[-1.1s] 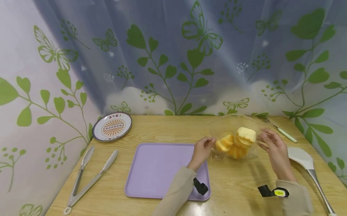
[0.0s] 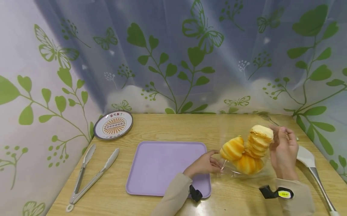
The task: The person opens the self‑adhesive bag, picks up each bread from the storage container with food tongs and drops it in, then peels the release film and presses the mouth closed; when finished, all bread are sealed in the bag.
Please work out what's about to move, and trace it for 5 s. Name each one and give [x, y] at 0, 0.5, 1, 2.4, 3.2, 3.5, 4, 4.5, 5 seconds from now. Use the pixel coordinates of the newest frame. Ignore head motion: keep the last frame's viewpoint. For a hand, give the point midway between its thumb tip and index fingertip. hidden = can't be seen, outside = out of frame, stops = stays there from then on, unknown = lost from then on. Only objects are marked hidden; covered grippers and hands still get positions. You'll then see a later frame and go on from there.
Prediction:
clear plastic bag of bread: [247, 149] [251, 145] [244, 147] [240, 144] [241, 151] stops
left hand: [220, 158] [218, 152] [218, 136] [217, 135] [222, 128] [217, 128] [217, 126] [214, 124] [217, 122]
right hand: [275, 126] [285, 127] [275, 128] [265, 128] [264, 129] [271, 130] [269, 129] [269, 129] [272, 125]

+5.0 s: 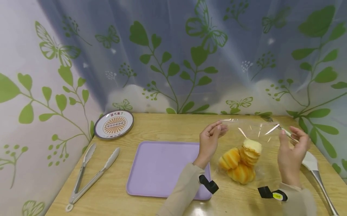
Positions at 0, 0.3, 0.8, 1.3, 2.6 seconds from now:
clear plastic bag of bread: [244, 155] [239, 157] [237, 159] stops
left hand: [220, 123] [227, 124] [232, 129] [235, 131] [233, 137]
right hand: [275, 127] [239, 127] [235, 127] [239, 127] [246, 124]

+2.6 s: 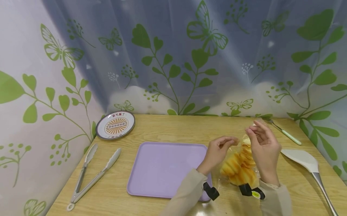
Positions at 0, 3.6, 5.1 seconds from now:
left hand: [233, 139] [221, 132] [216, 126]

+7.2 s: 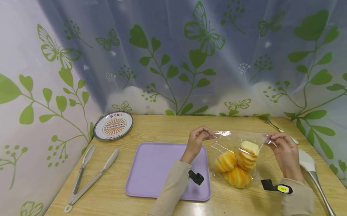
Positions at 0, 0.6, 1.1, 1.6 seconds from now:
left hand: [208, 132] [219, 131] [225, 133] [220, 132]
right hand: [269, 136] [260, 131] [229, 130] [244, 137]

